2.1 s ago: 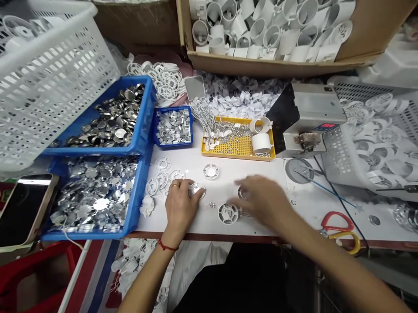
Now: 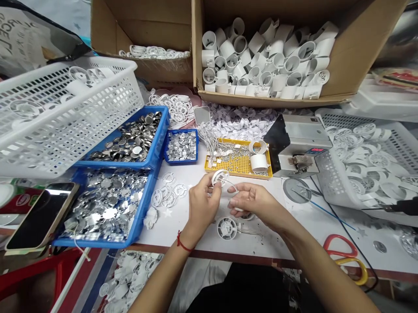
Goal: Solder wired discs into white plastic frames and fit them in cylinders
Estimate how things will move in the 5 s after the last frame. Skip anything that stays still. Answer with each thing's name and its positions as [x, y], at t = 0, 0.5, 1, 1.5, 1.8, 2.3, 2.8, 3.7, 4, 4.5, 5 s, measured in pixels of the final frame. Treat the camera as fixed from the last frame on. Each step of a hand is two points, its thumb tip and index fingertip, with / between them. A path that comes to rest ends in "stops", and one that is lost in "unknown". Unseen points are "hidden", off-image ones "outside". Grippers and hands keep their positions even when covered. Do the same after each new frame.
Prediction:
white spoked plastic frame: [220, 177] [219, 181] [236, 197] [237, 204] [241, 198] [243, 199] [237, 201] [242, 206] [245, 207] [249, 206] [252, 208]
left hand: [220, 183]/[222, 176] [219, 188]/[222, 173] [238, 197]/[241, 187] [250, 208]/[252, 203] [247, 197]/[256, 189] [248, 198]/[255, 187] [245, 202]/[245, 191] [248, 207]/[249, 197] [249, 209]/[251, 199] [257, 207]/[260, 197] [253, 224]/[253, 193]
right hand: [228, 200]/[228, 194] [237, 200]/[234, 199] [242, 220]/[229, 216] [257, 209]/[248, 206] [253, 210]/[251, 207] [253, 206]/[253, 206] [252, 207]/[250, 208] [253, 211]/[251, 207] [253, 212]/[253, 210] [265, 219]/[261, 210] [268, 236]/[270, 206]

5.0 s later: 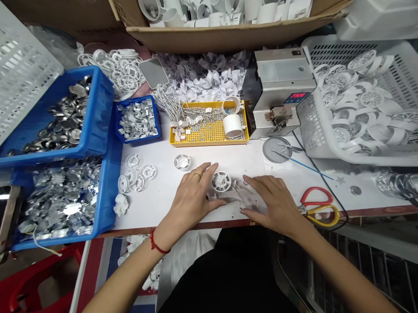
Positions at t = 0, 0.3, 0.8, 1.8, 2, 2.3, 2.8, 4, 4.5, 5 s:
white spoked plastic frame: [221, 181] [220, 181] [219, 180] [223, 172] [230, 168] [230, 167] [232, 167] [231, 167] [229, 169] [228, 168]
white plastic cylinder housing: [221, 186] [220, 185] [219, 184] [223, 177] [230, 173] [230, 171] [232, 171] [231, 171] [229, 174] [228, 173]
orange electric screwdriver: [415, 147] [415, 147] [415, 147] [415, 147] hidden outside [367, 91] [382, 15] [321, 110] [306, 134]
left hand: [224, 197]/[221, 165] [211, 191]/[216, 163] [209, 191]/[216, 171] [225, 180]/[224, 169] [231, 176]/[231, 165] [230, 175]/[229, 162] [233, 174]/[232, 162] [231, 174]/[229, 163] [228, 175]/[228, 164] [231, 173]/[226, 161]
right hand: [239, 205]/[238, 176] [217, 190]/[219, 170] [216, 189]/[219, 169] unknown

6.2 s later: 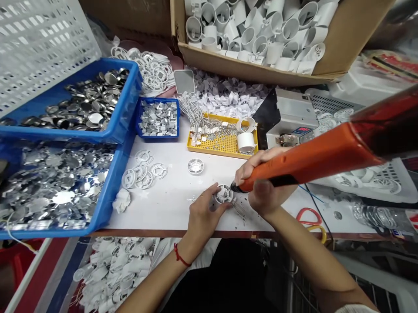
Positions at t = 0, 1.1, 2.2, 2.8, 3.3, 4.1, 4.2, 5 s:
white cylinder with spoked frame and wires: [223, 196] [221, 191] [223, 190] [224, 192] [224, 186] [224, 188] [223, 189] [225, 193]
orange electric screwdriver: [317, 156] [371, 152] [304, 167] [394, 122] outside stops
thin blue brush: [313, 186] [313, 186] [313, 186] [313, 186] [300, 181] [319, 184] [322, 186] [264, 207]
left hand: [228, 201]/[221, 188] [227, 195]/[219, 183] [225, 192]/[224, 182] [227, 200]/[223, 185] [225, 195]/[235, 189] [226, 195]/[232, 192] [227, 196]/[230, 192] [231, 202]/[220, 183]
right hand: [256, 180]/[264, 167] [326, 147]/[319, 145] [237, 194]/[246, 174] outside [308, 192]/[311, 181] [333, 189]/[319, 185] [333, 193]/[319, 188] [274, 214]/[264, 211]

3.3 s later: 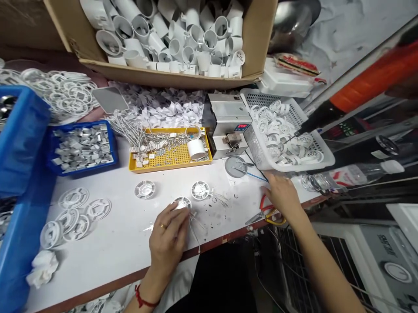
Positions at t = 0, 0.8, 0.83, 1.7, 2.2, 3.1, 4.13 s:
white cylinder with spoked frame and wires: [182, 207] [183, 209] [183, 210] [186, 214] [185, 215] stops
thin blue brush: [256, 177] [263, 179] [265, 181] [211, 225] [185, 220] [181, 225] [182, 191]
left hand: [184, 217]/[190, 209] [185, 217]/[189, 212] [186, 217]/[188, 212] [192, 222]/[177, 205] [192, 221]/[176, 207] [191, 222]/[176, 208] [184, 210]/[177, 199]
right hand: [265, 184]/[265, 174] [276, 179]/[267, 178] [275, 184]/[266, 182] [224, 227]/[213, 227] [189, 220]/[186, 229] [185, 225]/[180, 232] [197, 203]/[191, 196]

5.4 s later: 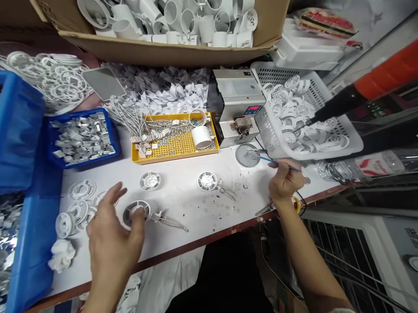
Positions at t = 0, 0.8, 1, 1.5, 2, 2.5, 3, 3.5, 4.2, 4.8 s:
white spoked plastic frame: [208, 181] [218, 184] [218, 186] [217, 188] [217, 189] [217, 189] [216, 190] [217, 190] [217, 189] [207, 191]
white plastic cylinder housing: [208, 184] [218, 189] [218, 190] [217, 193] [217, 194] [218, 194] [217, 194] [217, 194] [217, 193] [207, 195]
thin blue brush: [276, 163] [274, 162] [279, 167] [258, 210] [249, 215] [234, 186] [211, 175] [285, 185] [225, 170] [286, 160]
left hand: [146, 207]/[126, 183] [215, 194]/[218, 178] [215, 197]/[221, 192] [219, 199]/[221, 198] [217, 203]/[222, 198] [217, 202]/[222, 199] [217, 203]/[223, 198] [225, 202]/[221, 199] [216, 184]/[209, 177] [204, 189]/[197, 176]
right hand: [286, 162]/[275, 162] [282, 158]/[273, 158] [292, 165]/[279, 165] [265, 217]/[251, 209] [248, 222]/[240, 221] [226, 186]/[230, 195] [198, 173]/[210, 181] [314, 182]/[289, 185] [247, 175]/[236, 174] [295, 159]/[280, 160]

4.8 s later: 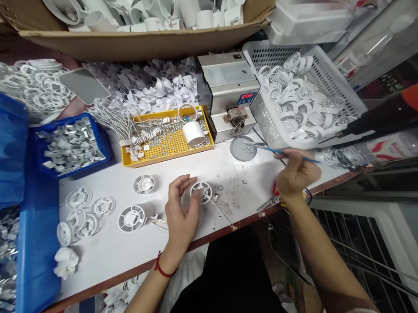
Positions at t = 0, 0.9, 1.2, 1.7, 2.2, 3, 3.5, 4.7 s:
white spoked plastic frame: [201, 193] [199, 197] [199, 198] [199, 198] [200, 198] [199, 199] [200, 199] [176, 220]
white plastic cylinder housing: [202, 197] [199, 201] [199, 203] [199, 203] [200, 203] [199, 205] [200, 205] [176, 224]
white cylinder with spoked frame and wires: [133, 218] [133, 218] [133, 218] [133, 218] [133, 218] [133, 218] [133, 218] [168, 224]
thin blue brush: [284, 154] [250, 210] [240, 216] [233, 207] [238, 211] [250, 220] [250, 220] [192, 247]
left hand: [198, 191]/[189, 178] [210, 203]/[190, 186] [211, 204]/[193, 187] [211, 204]/[194, 187] [212, 204]/[194, 187] [212, 205]/[195, 188] [214, 204]/[196, 187] [179, 228]/[153, 213]
right hand: [294, 152]/[278, 154] [265, 213]/[249, 209] [247, 224]/[234, 219] [233, 210]/[226, 214] [241, 213]/[234, 219] [256, 227]/[244, 221] [257, 229]/[244, 223] [198, 245]/[179, 254]

